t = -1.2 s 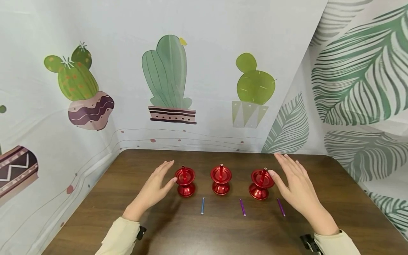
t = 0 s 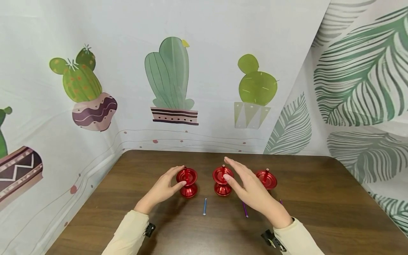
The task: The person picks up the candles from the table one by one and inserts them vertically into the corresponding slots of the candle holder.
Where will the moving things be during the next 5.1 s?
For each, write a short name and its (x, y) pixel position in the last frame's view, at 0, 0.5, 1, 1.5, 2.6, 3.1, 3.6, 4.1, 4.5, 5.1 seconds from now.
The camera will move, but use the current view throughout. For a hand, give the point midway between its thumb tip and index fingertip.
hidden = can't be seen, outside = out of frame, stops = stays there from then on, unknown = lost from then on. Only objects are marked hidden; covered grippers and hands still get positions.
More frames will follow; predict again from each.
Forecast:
small blue candle: (205, 207) (205, 207) (205, 207) (205, 207) (204, 205) (201, 202) (199, 203) (199, 204) (195, 185) (185, 160)
right hand: (226, 170) (212, 175) (202, 186) (202, 198) (204, 205) (205, 203) (204, 203) (204, 204) (198, 188) (185, 162)

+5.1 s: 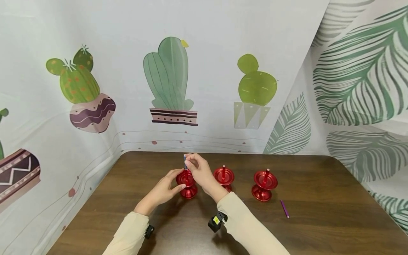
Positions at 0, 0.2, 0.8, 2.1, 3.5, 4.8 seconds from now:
left hand: (185, 178) (185, 178) (185, 178) (181, 165) (223, 174) (223, 176)
right hand: (185, 163) (185, 162) (185, 166) (199, 164) (235, 187) (244, 213)

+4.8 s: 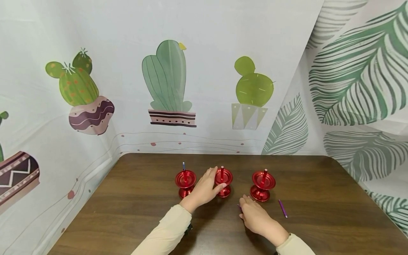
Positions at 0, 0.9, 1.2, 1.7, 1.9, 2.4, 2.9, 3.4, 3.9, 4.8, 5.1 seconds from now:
small purple candle: (240, 208) (234, 190) (231, 177) (225, 160) stops
left hand: (222, 177) (222, 177) (222, 177) (222, 177) (222, 177) (222, 177) (222, 178) (222, 177) (222, 172) (248, 172) (253, 173)
right hand: (242, 213) (239, 195) (236, 182) (227, 166) (224, 162) (223, 163) (223, 165) (224, 164) (231, 164) (262, 164) (268, 169)

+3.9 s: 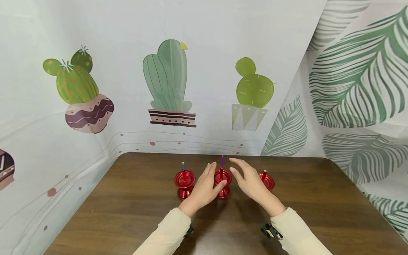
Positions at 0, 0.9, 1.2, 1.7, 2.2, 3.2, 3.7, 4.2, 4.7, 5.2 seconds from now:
small purple candle: (282, 209) (282, 209) (282, 209) (282, 209) (282, 209) (280, 206) (275, 207) (278, 201) (280, 178) (271, 164)
left hand: (222, 172) (248, 173) (253, 174) (260, 178) (262, 182) stops
right hand: (231, 165) (261, 165) (268, 170) (275, 178) (279, 188) (278, 205) (281, 210) (285, 205) (284, 182) (272, 163)

